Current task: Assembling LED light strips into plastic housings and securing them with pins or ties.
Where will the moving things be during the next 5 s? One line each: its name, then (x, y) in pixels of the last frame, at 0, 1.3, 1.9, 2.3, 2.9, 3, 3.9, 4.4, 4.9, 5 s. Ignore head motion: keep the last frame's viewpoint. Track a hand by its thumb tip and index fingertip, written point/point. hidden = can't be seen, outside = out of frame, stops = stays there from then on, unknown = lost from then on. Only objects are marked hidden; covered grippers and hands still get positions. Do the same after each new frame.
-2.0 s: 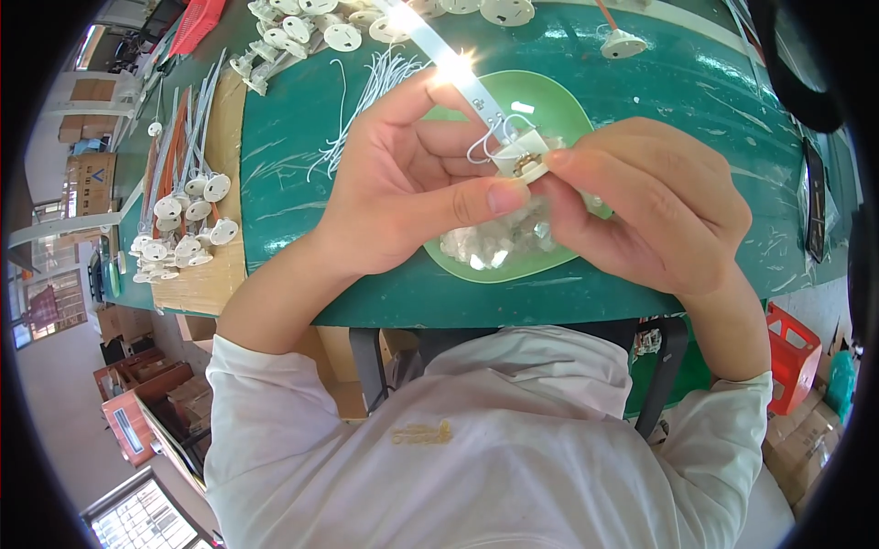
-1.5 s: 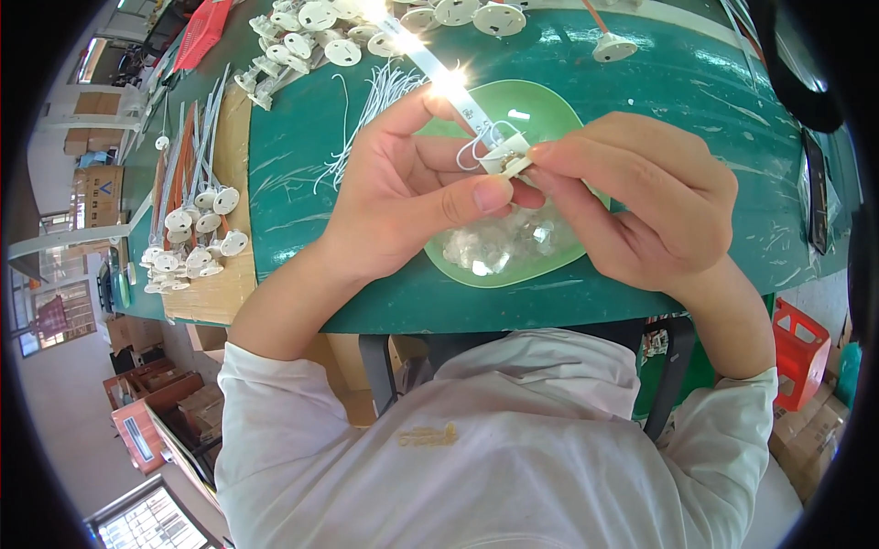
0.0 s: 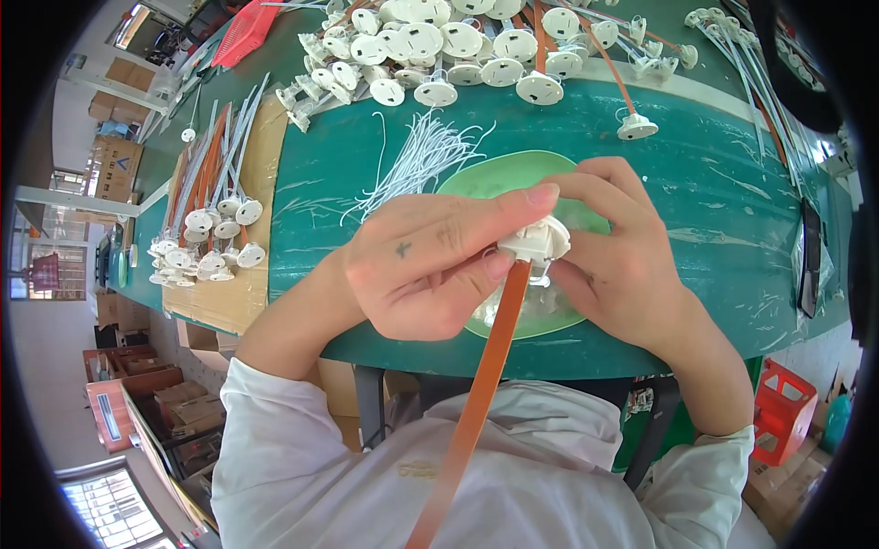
LED strip with round white base: (505, 318) (430, 225) (433, 218) (432, 223) (426, 249) (429, 246) (422, 250) (428, 229) (152, 228) (150, 245)
left hand: (485, 249)/(539, 193) (488, 302)/(489, 152) (482, 273)/(489, 155) (491, 294)/(496, 171) (462, 376)/(526, 252) (469, 370)/(527, 249) (503, 336)/(524, 224) (519, 322)/(539, 219) (164, 220)/(153, 229) (154, 234)/(143, 245)
right hand: (554, 261)/(552, 249) (567, 248)/(562, 242) (566, 235)/(553, 226) (554, 256)/(548, 244) (545, 303)/(543, 296) (554, 291)/(552, 284) (549, 275)/(558, 268) (566, 267)/(566, 257) (569, 253)/(557, 250) (563, 253)/(553, 251)

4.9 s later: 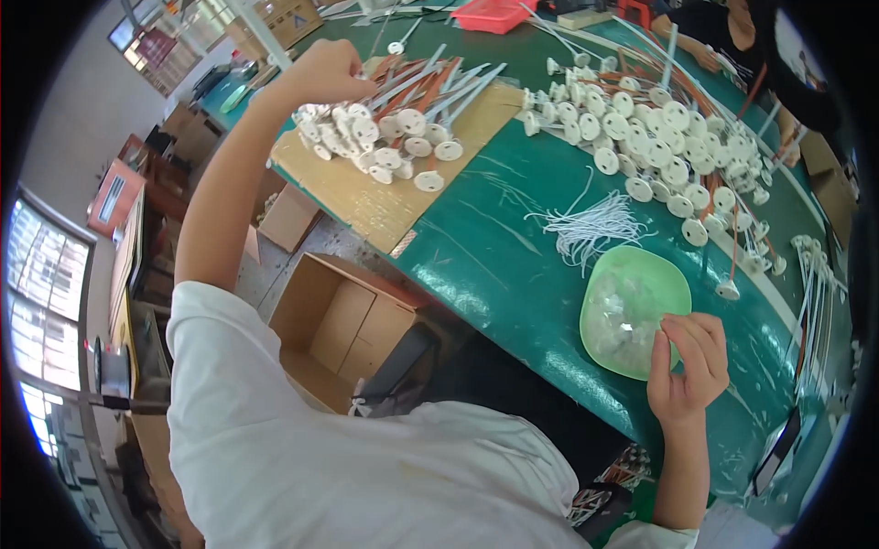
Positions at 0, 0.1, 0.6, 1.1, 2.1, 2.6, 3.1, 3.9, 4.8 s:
LED strip with round white base: (360, 85) (337, 95) hidden hidden hidden hidden hidden hidden hidden
LED strip with round white base: (733, 264) (733, 264) (733, 264) (735, 266) (707, 253) (713, 265) (718, 347) (750, 322) (817, 300)
left hand: (380, 90)/(356, 87) (352, 92)/(327, 89) (533, 83)/(501, 88) (648, 169)/(631, 178) (657, 322)/(687, 292) (658, 322)/(690, 290) (651, 287)/(677, 275) (671, 291)/(695, 282) (617, 200)/(628, 189)
right hand: (669, 332)/(671, 323) (665, 330)/(669, 322) (659, 323)/(663, 312) (727, 318)/(731, 301) (683, 324)/(702, 318) (678, 334)/(704, 319) (699, 331)/(705, 316) (742, 311)/(738, 299) (818, 269)/(820, 268)

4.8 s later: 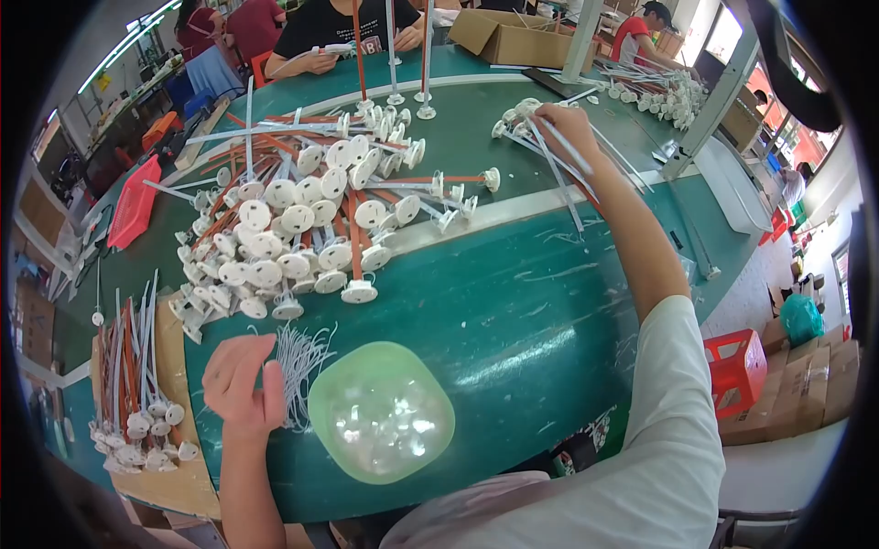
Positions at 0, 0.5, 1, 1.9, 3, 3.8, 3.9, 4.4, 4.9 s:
LED strip with round white base: hidden hidden hidden (454, 209) (352, 363) (360, 363) (358, 363) (377, 347) (393, 355)
left hand: (272, 359)/(268, 342) (248, 334)/(254, 328) (282, 338)/(278, 338) (310, 333)/(296, 314) (390, 438)/(384, 385) (388, 437)/(385, 410) (386, 435)/(384, 407) (396, 435)/(388, 384) (395, 429)/(387, 380)
right hand: (539, 122)/(540, 119) (559, 140)/(541, 132) (422, 150)/(413, 140) (462, 234)/(471, 212) (401, 424)/(406, 417) (420, 408)/(412, 404) (418, 405)/(410, 402) (421, 409)/(410, 411) (406, 414)/(411, 407)

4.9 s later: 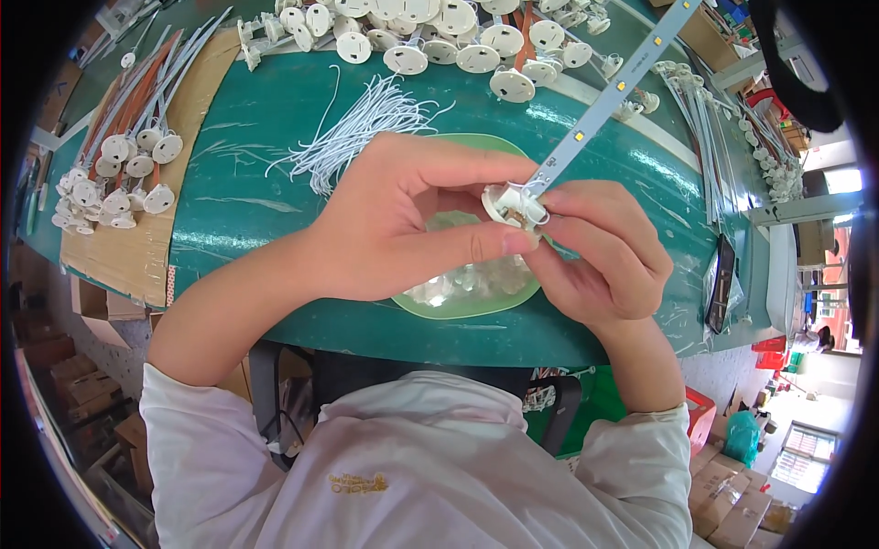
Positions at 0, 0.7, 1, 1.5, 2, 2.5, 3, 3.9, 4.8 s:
LED strip with round white base: (570, 145) (571, 140) (584, 163) (578, 171) (571, 175) (591, 223) (590, 239) (590, 171) (557, 168)
left hand: (510, 241)/(535, 173) (503, 232)/(536, 168) (491, 239)/(523, 174) (499, 241)/(521, 169) (492, 248)/(509, 179) (457, 189)/(501, 181) (461, 203)/(487, 202) (504, 278)/(530, 207) (496, 269)/(540, 211)
right hand: (517, 233)/(555, 220) (525, 235)/(539, 221) (551, 184)/(560, 143) (566, 182)/(556, 158) (544, 190)/(536, 170) (539, 230)/(548, 189) (532, 237)/(538, 207) (553, 192)/(543, 189) (536, 190)/(522, 186)

